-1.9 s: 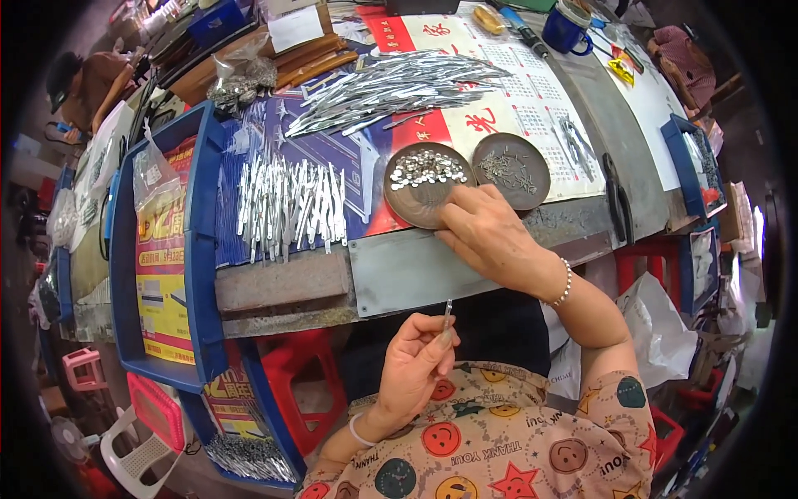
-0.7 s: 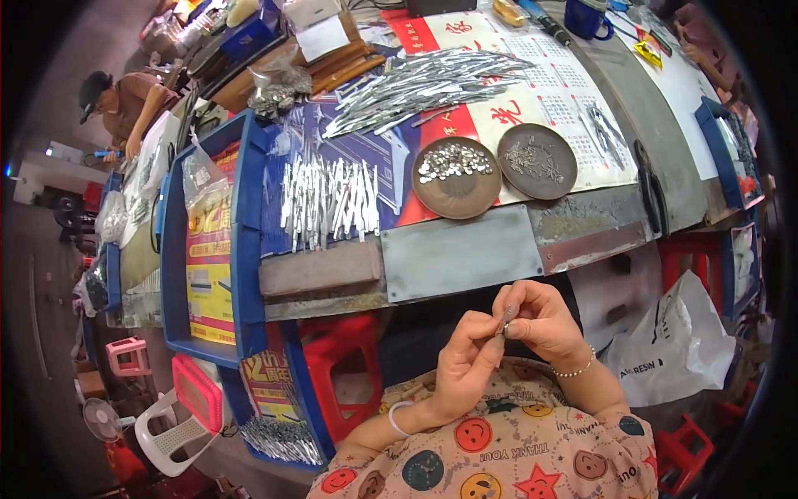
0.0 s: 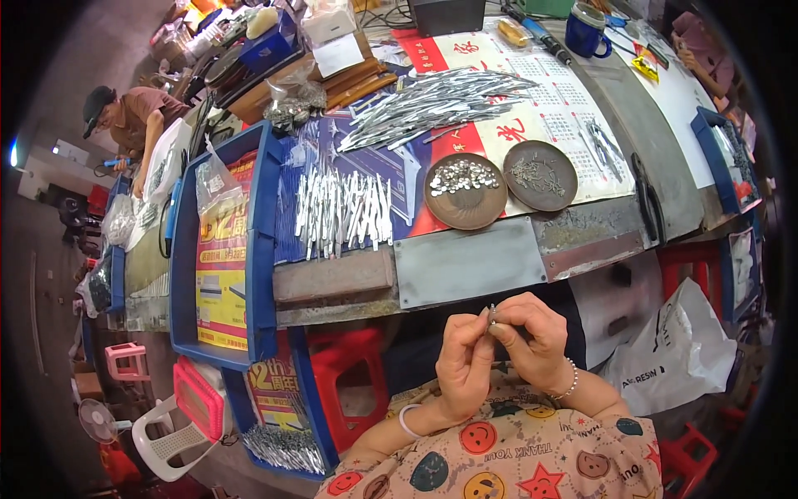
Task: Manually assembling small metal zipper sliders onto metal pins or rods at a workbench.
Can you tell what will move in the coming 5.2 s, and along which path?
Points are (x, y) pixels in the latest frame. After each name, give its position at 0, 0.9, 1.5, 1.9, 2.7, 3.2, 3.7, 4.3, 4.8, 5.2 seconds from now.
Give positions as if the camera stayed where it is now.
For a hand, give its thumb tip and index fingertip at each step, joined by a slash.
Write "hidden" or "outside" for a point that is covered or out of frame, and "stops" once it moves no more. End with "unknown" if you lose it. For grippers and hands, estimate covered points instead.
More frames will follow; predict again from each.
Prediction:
left hand: (489, 340)/(487, 315) (490, 344)/(492, 341) (496, 346)/(497, 333) (488, 341)/(480, 331) (483, 345)/(472, 340) (491, 346)/(480, 344) (488, 350)/(480, 335) (484, 348)/(462, 306) (509, 319)/(498, 295) (534, 316)/(531, 292)
right hand: (492, 325)/(500, 318) (485, 327)/(502, 330) (491, 330)/(526, 284) (502, 324)/(508, 307) (478, 340)/(491, 330) (480, 333)/(494, 333) (485, 333)/(497, 334) (451, 317)/(467, 326) (473, 303)/(481, 311) (459, 317)/(470, 295)

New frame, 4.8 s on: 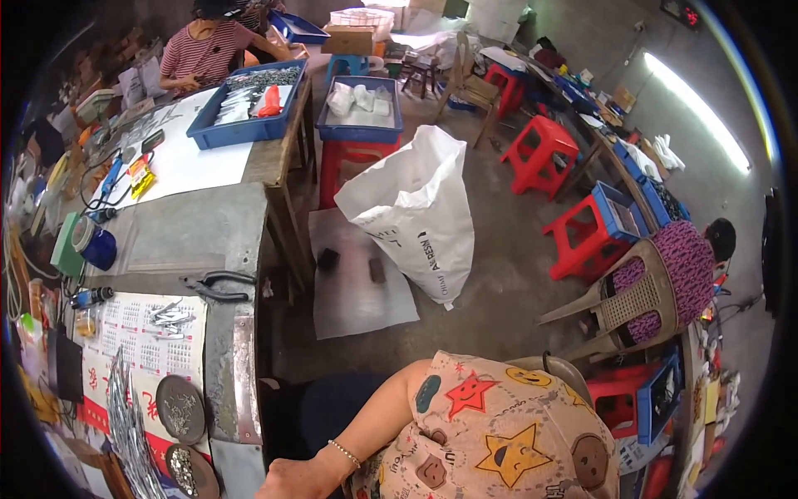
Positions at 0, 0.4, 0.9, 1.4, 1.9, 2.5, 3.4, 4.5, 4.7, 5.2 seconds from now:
slim silver metal strip: hidden hidden (290, 487) (303, 491) outside hidden hidden hidden hidden hidden
slim silver metal strip: hidden hidden hidden hidden hidden hidden (166, 479) (307, 485) (303, 483) (293, 484)
left hand: outside/(267, 494) (290, 466)/(272, 459) (308, 496)/(301, 488) outside/(306, 489) outside outside (174, 492)/(174, 497) (312, 491)/(307, 484) (307, 488)/(302, 481) (296, 490)/(293, 482)
right hand: outside outside (254, 478)/(289, 482) (280, 495)/(304, 484) (245, 461)/(253, 455) (246, 462)/(241, 452) (248, 462)/(240, 455) (192, 397)/(186, 390) (187, 397)/(181, 393) (178, 403)/(171, 402)

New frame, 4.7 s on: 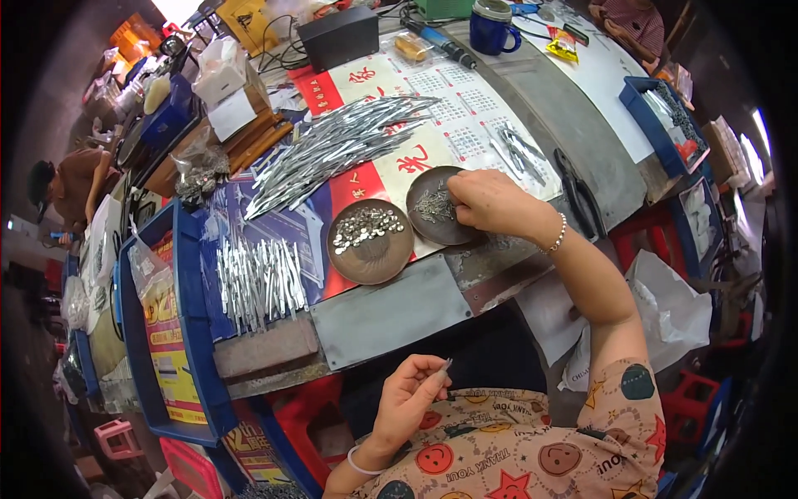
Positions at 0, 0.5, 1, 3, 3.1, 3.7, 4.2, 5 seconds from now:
slim silver metal strip: (444, 368) (441, 360) (437, 359) (417, 367) (419, 367) (432, 379) (439, 385) (446, 393)
tiny metal pin: hidden (443, 190) (446, 184) (417, 365) (418, 365) (433, 376) (439, 383) (445, 390)
left hand: (441, 375)/(443, 365) (436, 367)/(441, 359) (431, 365)/(438, 359) (415, 379)/(413, 377) (416, 379)/(414, 378) (429, 390)/(429, 386) (433, 393)/(433, 391) (440, 403)/(439, 400)
right hand: (463, 205)/(464, 197) (458, 199)/(454, 190) (460, 185)/(452, 185) (422, 373)/(424, 363) (422, 375)/(425, 364) (437, 383)/(438, 376) (441, 388)/(441, 381) (446, 398)/(450, 386)

